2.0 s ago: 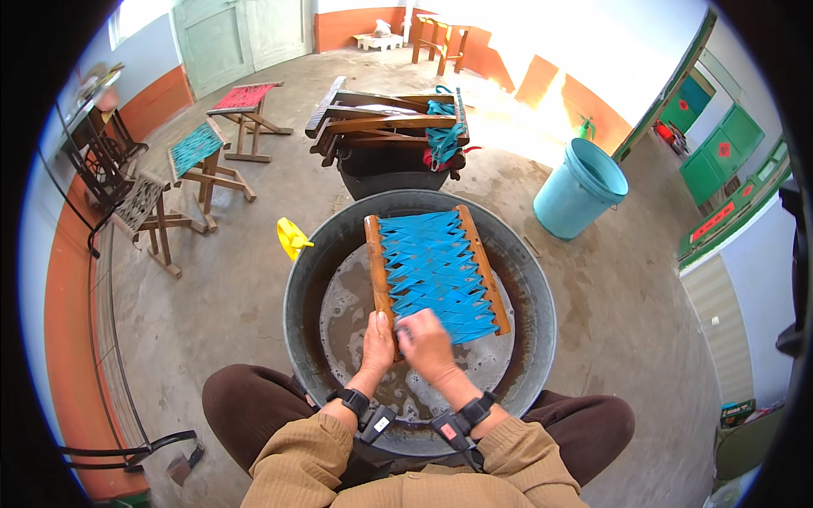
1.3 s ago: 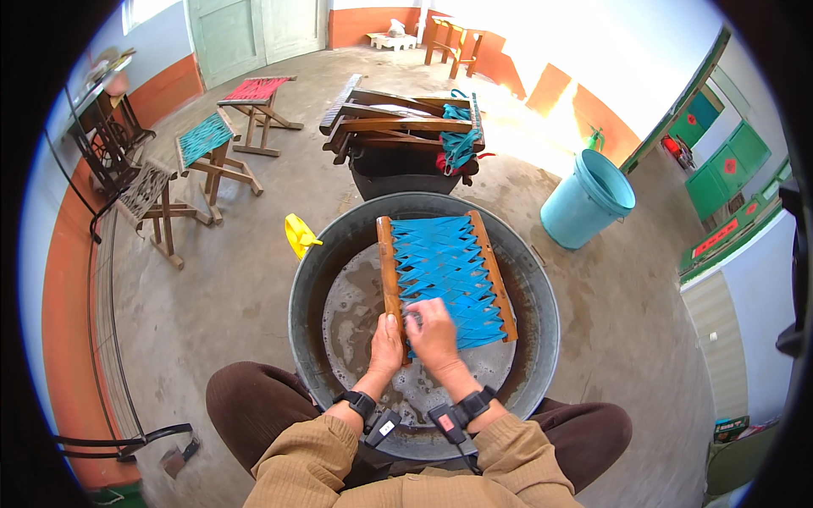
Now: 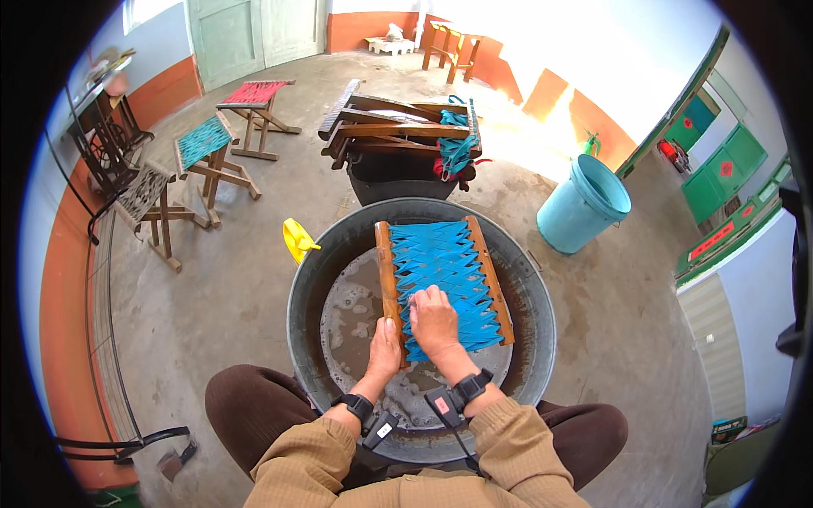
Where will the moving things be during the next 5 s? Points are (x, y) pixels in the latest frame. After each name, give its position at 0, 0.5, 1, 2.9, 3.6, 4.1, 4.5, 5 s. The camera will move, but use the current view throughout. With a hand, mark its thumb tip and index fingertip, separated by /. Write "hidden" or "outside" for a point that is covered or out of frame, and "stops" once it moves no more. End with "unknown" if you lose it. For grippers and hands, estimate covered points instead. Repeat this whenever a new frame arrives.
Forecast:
steel wool scrubber: (414, 304) (400, 312) (406, 327) (427, 307) (419, 302) (454, 297) (461, 294) (427, 305)
right hand: (408, 309)/(413, 303) (405, 318)/(408, 313) (414, 329)/(415, 320) (433, 312)/(431, 305) (428, 311)/(426, 304) (452, 305)/(451, 296) (454, 303)/(452, 294) (442, 309)/(440, 299)

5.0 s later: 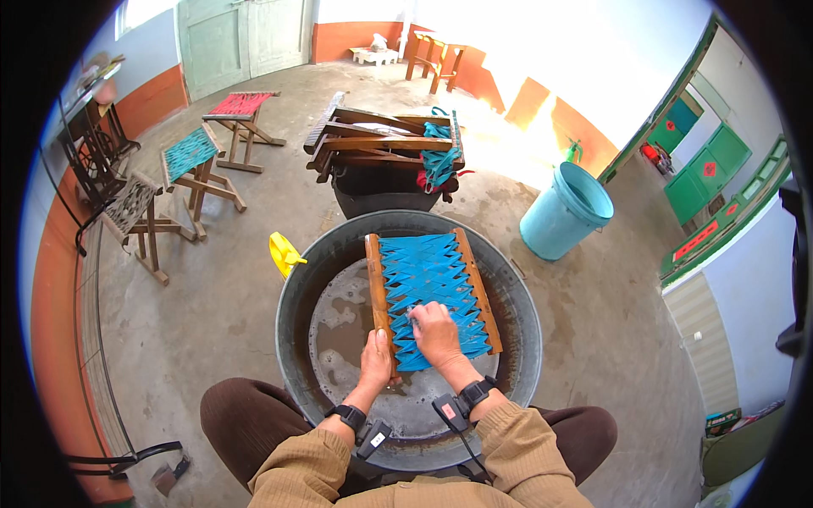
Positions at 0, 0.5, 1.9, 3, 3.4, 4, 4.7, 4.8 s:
steel wool scrubber: (413, 316) (415, 308) (408, 307) (418, 293) (410, 296) (418, 295) (416, 322) (440, 316)
right hand: (428, 319)/(426, 310) (413, 317)/(412, 309) (402, 314)/(403, 308) (411, 300)/(412, 292) (402, 305)/(403, 297) (410, 305)/(411, 296) (420, 329)/(417, 322) (438, 323)/(437, 316)

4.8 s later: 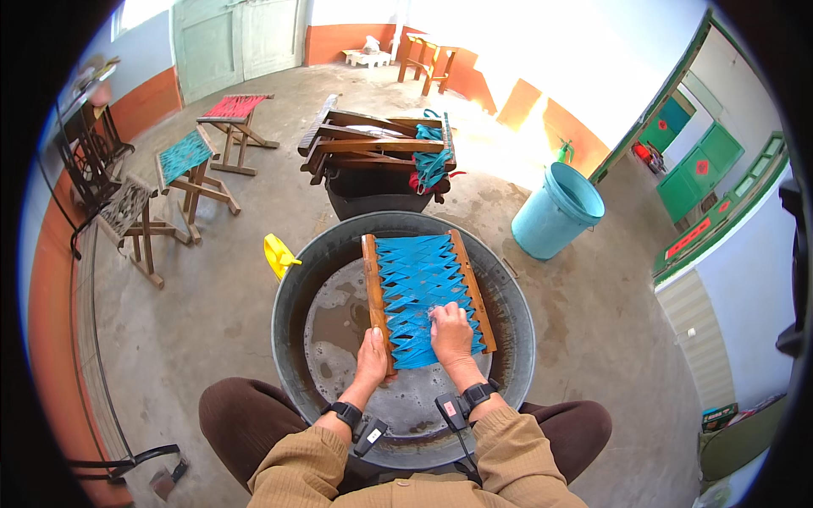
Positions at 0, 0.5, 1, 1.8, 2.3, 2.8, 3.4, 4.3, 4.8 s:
steel wool scrubber: (433, 315) (448, 324) (425, 328) (428, 337) (412, 349) (394, 357) (426, 340) (391, 338) (414, 333)
left hand: (375, 328)/(384, 337) (376, 328)/(385, 337) (380, 347)/(389, 349) stops
right hand: (432, 322)/(430, 315) (444, 330)/(445, 322) (419, 336)/(418, 328) (421, 343)/(423, 336) (413, 353)/(413, 344) (407, 354)/(406, 347) (416, 348)/(416, 339) (406, 343)/(405, 335) (411, 338)/(410, 329)

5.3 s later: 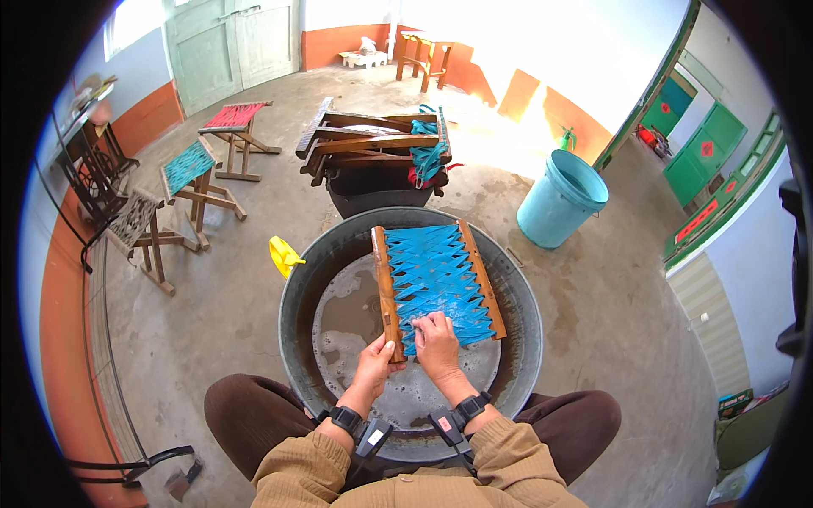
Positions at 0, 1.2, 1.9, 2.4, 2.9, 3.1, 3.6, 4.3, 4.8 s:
wooden folding stool with blue woven seat: (436, 287) (431, 302) stops
steel wool scrubber: (418, 326) (415, 335) (450, 307) (450, 296) (424, 316) (448, 301) (423, 319) stops
right hand: (411, 333)/(410, 325) (420, 343)/(418, 326) (453, 315)/(448, 306) (449, 305)/(444, 299) (436, 319)/(431, 313) (445, 310)/(441, 303) (437, 320)/(432, 312) (431, 320)/(426, 312) (427, 319)/(421, 311)

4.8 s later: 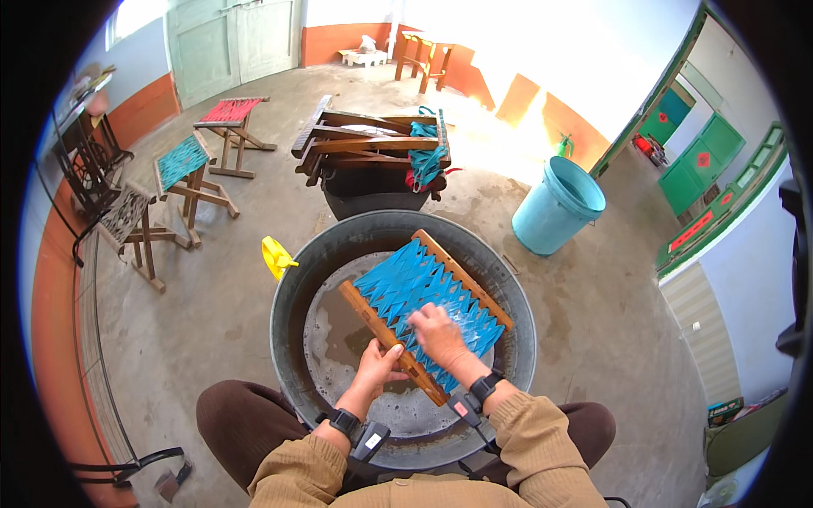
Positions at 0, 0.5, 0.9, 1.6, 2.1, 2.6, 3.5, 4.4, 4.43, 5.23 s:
steel wool scrubber: (414, 323) (423, 310) (418, 321) (420, 324) (432, 316) (441, 296) (436, 288) (402, 310) (402, 314) (463, 333)
left hand: (400, 345)/(394, 341) (400, 346)/(399, 342) (401, 346)/(400, 341) (401, 345)/(399, 341) (401, 345)/(399, 342) (401, 345)/(400, 342) (401, 346)/(400, 341) (403, 345)/(399, 340) (403, 345)/(400, 340) (366, 321)/(349, 311)
right hand: (421, 326)/(416, 318) (423, 320)/(421, 312) (418, 328)/(417, 320) (416, 337)/(415, 325) (429, 325)/(429, 314) (435, 305)/(433, 298) (431, 297)/(428, 290) (416, 309)/(414, 308) (409, 316)/(408, 315) (459, 339)/(460, 329)

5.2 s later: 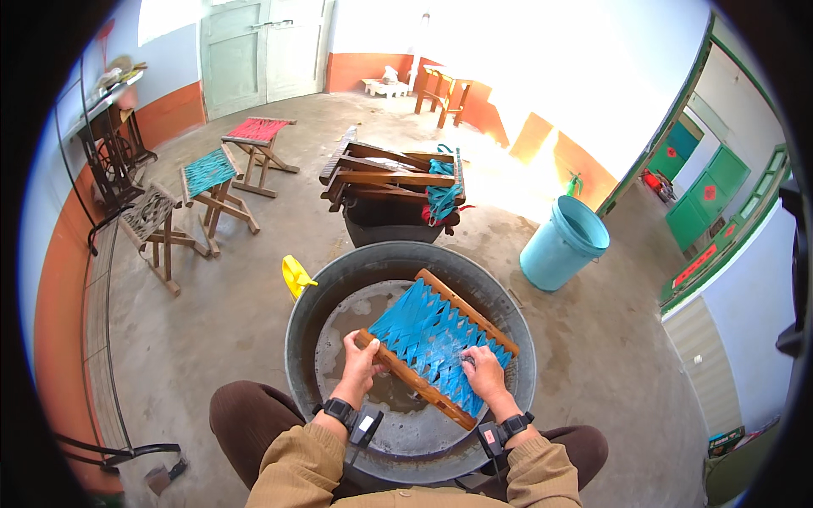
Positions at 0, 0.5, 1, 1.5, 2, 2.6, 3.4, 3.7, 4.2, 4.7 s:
steel wool scrubber: (467, 359) (384, 376) (384, 372) (399, 365) (420, 349) (394, 370) (403, 356) (406, 353) (424, 345) (384, 369)
left hand: (377, 342)/(361, 332) (375, 372)/(360, 362) stops
right hand: (464, 364)/(465, 355) (392, 383)/(388, 374) (393, 375)/(391, 372) (406, 364)/(404, 361) (416, 359)/(415, 355) (404, 367)/(404, 363) (410, 353)/(411, 349) (409, 362)/(411, 355) (424, 351)/(426, 345) (390, 372)/(386, 364)

